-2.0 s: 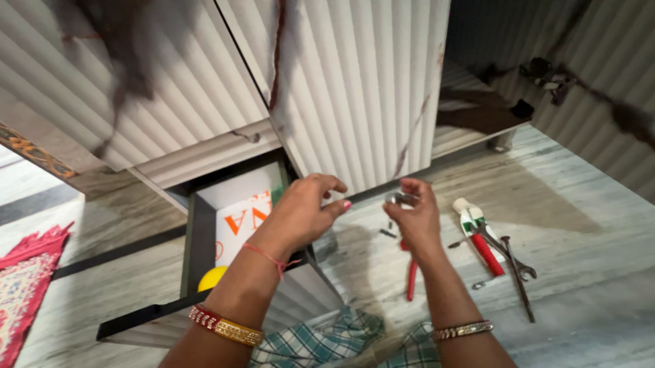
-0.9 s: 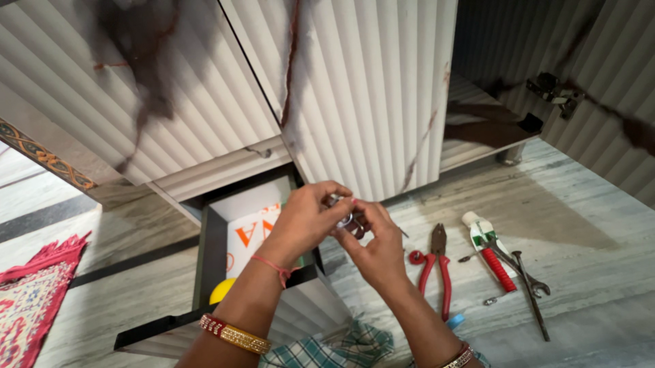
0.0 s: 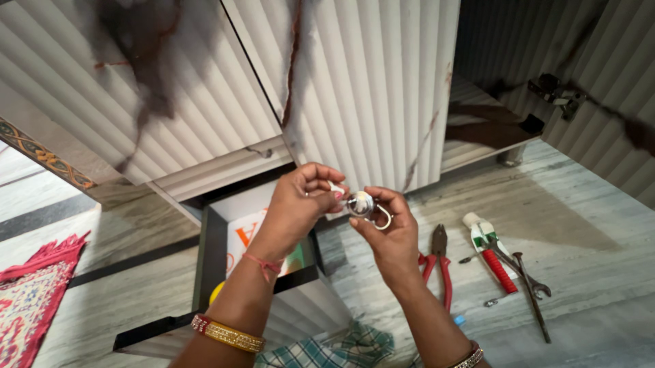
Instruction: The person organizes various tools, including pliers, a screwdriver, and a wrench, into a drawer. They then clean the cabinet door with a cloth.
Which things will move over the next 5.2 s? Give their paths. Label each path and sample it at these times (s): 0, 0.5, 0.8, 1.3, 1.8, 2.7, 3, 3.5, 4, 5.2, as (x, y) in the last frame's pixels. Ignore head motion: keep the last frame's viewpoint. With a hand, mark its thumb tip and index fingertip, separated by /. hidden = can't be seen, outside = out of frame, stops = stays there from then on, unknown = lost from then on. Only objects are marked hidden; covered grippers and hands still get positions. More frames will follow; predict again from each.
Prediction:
small silver padlock with keys: (363, 205) (362, 204) (364, 203) (360, 203) (355, 202) (243, 224) (254, 245) (255, 255) (243, 261) hidden
red-handled pliers: (438, 261) (438, 261) (438, 261) (438, 261) (438, 261) (438, 261) (438, 261) (438, 261) (429, 275) (389, 211)
left hand: (338, 196)/(340, 180) (339, 195)/(338, 185) (340, 202)/(336, 193) (362, 220)/(361, 189) (361, 223)/(356, 191) (246, 243)/(247, 219) (246, 260)/(247, 240) (240, 265)/(246, 252) (270, 228)/(266, 214) (352, 183)/(349, 166)
right hand: (353, 222)/(367, 192) (356, 220)/(368, 194) (359, 219)/(376, 185) (360, 215)/(372, 188) (369, 210)/(375, 184) (395, 203)/(392, 194) (394, 203)/(387, 200) (394, 206)/(386, 205) (417, 249)/(435, 240) (371, 230)/(399, 202)

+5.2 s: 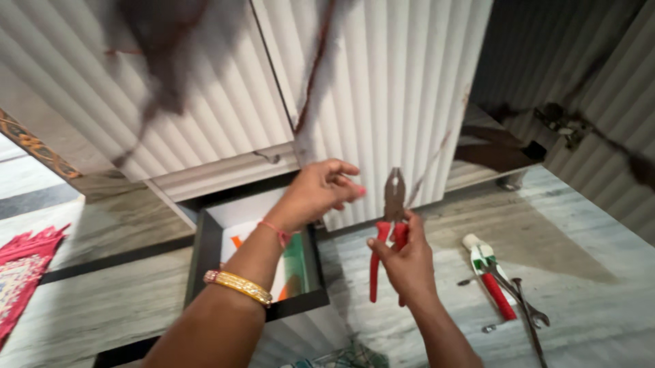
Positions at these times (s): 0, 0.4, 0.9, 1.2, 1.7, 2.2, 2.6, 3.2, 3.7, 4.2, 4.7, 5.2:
red-handled pliers: (393, 225) (362, 239) (360, 233) (358, 236) (371, 238) (374, 238) (373, 230) (376, 208) (375, 204) (260, 179) (260, 246) (278, 258)
left hand: (361, 193)/(357, 177) (362, 207)/(362, 196) (364, 198)/(361, 187) (368, 204)/(365, 193) (367, 192)/(393, 183) (367, 195)/(389, 188) (365, 189)/(381, 180) (351, 164)/(360, 156) (375, 190)/(387, 186) (245, 151)/(261, 152) (255, 221)/(259, 227) (276, 241)/(274, 245)
right hand: (373, 243)/(402, 216) (352, 248)/(361, 230) (354, 251)/(355, 244) (349, 252)/(352, 250) (363, 256)/(356, 249) (354, 250)/(362, 253) (343, 247)/(378, 219) (375, 247)/(394, 224) (367, 238)/(400, 208) (365, 236)/(399, 201) (372, 233)/(394, 206) (369, 233)/(389, 210)

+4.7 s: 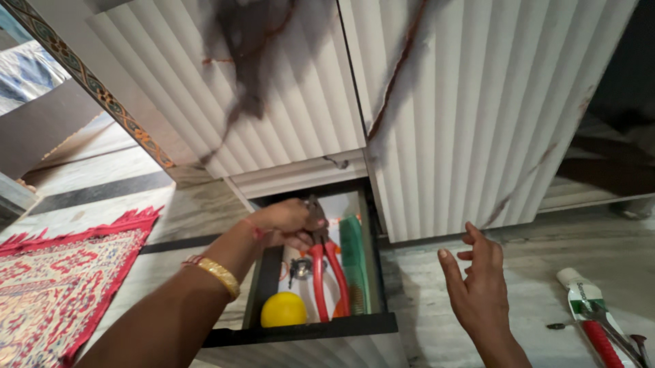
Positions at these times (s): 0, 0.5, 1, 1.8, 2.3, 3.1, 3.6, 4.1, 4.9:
red-handled pliers: (322, 247) (338, 261) (346, 283) stops
red coiled cord with metal clips: (602, 344) (602, 344) (602, 344) outside (491, 278) (493, 212) (491, 210) (494, 228) (476, 210)
left hand: (319, 221)/(322, 228) (337, 243)/(335, 247) (370, 226)/(364, 202) (499, 246)/(500, 226) (488, 246)/(489, 232) (474, 228)/(486, 220) (469, 223)/(484, 218) (476, 224)/(499, 239) (458, 192)/(460, 209)
right hand: (442, 251)/(470, 225) (438, 251)/(463, 228) (453, 277)/(479, 262) (567, 317)/(588, 313) (497, 267)/(500, 266) (549, 237)/(526, 239) (560, 239)/(525, 231) (556, 236)/(524, 235) (515, 230)/(501, 246)

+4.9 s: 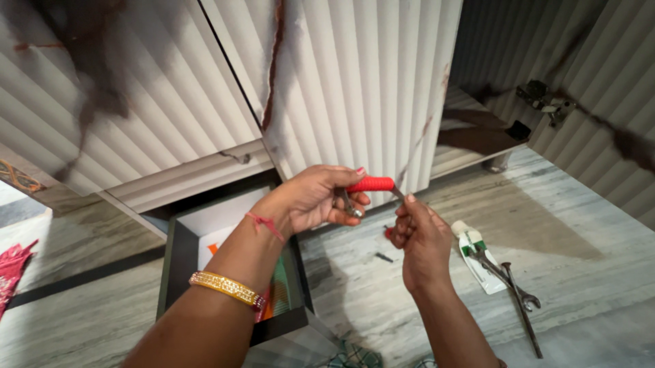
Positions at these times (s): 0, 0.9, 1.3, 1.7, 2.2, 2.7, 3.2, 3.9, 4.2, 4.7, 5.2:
red coiled cord with metal clips: (370, 184) (285, 184) (220, 209) (220, 224) (232, 232) (218, 247) stops
small dark grey wall plug: (384, 258) (384, 258) (384, 258) (384, 258) (384, 258) (384, 258) (384, 262) (367, 209) stops
left hand: (360, 170)/(366, 186) (277, 190)/(276, 188) (215, 215)/(215, 224) (205, 240)/(205, 245) (216, 241)/(213, 242) (257, 209)/(242, 217) (359, 202)/(357, 203) (357, 204)/(358, 190) (356, 208)/(356, 210) (353, 208)/(354, 210) (361, 203)/(352, 214)
right hand: (413, 197)/(405, 212) (420, 202)/(401, 204) (424, 200)/(397, 209) (429, 199)/(400, 208) (424, 213)/(411, 218) (406, 254)/(404, 247) (385, 265)/(392, 260) (377, 217)/(390, 204) (374, 216)/(395, 192) (374, 214)/(376, 206) (375, 212)/(370, 214)

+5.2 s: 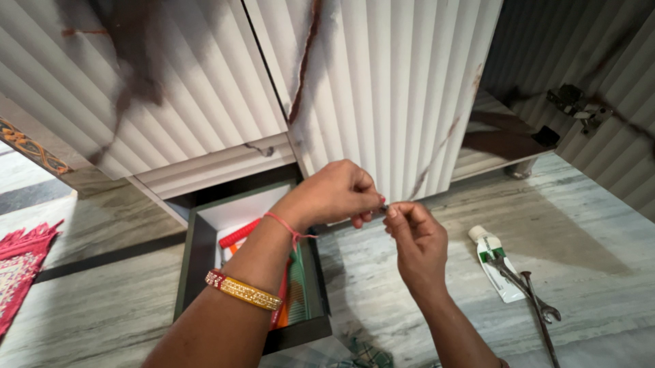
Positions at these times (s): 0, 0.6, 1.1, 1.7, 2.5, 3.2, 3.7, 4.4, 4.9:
small dark grey wall plug: (384, 209) (391, 204) (376, 199) (381, 203) (379, 209) (378, 188) (375, 186) hidden hidden
small metal screw: hidden hidden hidden hidden hidden (392, 209) (394, 211) (389, 213) (380, 216)
left hand: (380, 200)/(370, 211) (372, 196)/(374, 202) (362, 193)/(367, 190) (366, 197)/(371, 195) (370, 204)/(370, 204) (365, 183)/(368, 188) (367, 188)/(360, 195) (268, 193)/(264, 198) (357, 208)/(361, 193)
right hand: (392, 210)/(387, 213) (417, 205)/(399, 213) (422, 235)/(425, 227) (420, 248)/(413, 242) (413, 245)/(416, 244) (408, 212)/(396, 222) (407, 217)/(395, 224) (399, 221)/(396, 224) (390, 224)/(390, 226)

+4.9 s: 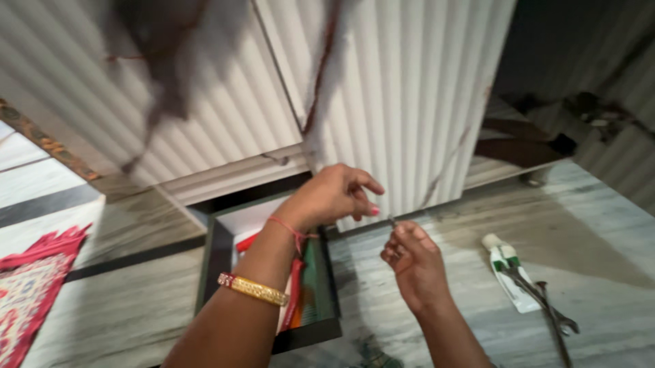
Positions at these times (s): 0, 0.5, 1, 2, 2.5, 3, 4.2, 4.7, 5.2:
small red ring: (418, 254) (418, 254) (420, 256) (414, 218) (374, 236) (377, 236) (364, 238) (347, 227) (334, 228)
small metal screw: (393, 221) hidden hidden (400, 206) (364, 192) hidden hidden hidden hidden
left hand: (371, 213)/(375, 198) (400, 221)/(402, 221) (404, 222)/(411, 223) (394, 205)/(397, 206) (365, 184)/(369, 188) (271, 225)/(274, 228) (359, 233)/(358, 235) (341, 224)/(341, 223) (336, 223)/(333, 222)
right hand: (403, 228)/(403, 231) (443, 221)/(435, 217) (424, 267)/(419, 257) (410, 223)/(415, 225) (382, 234)/(380, 235) (387, 234)/(387, 234) (382, 234)/(373, 234) (432, 247)/(430, 242) (422, 276)/(426, 269)

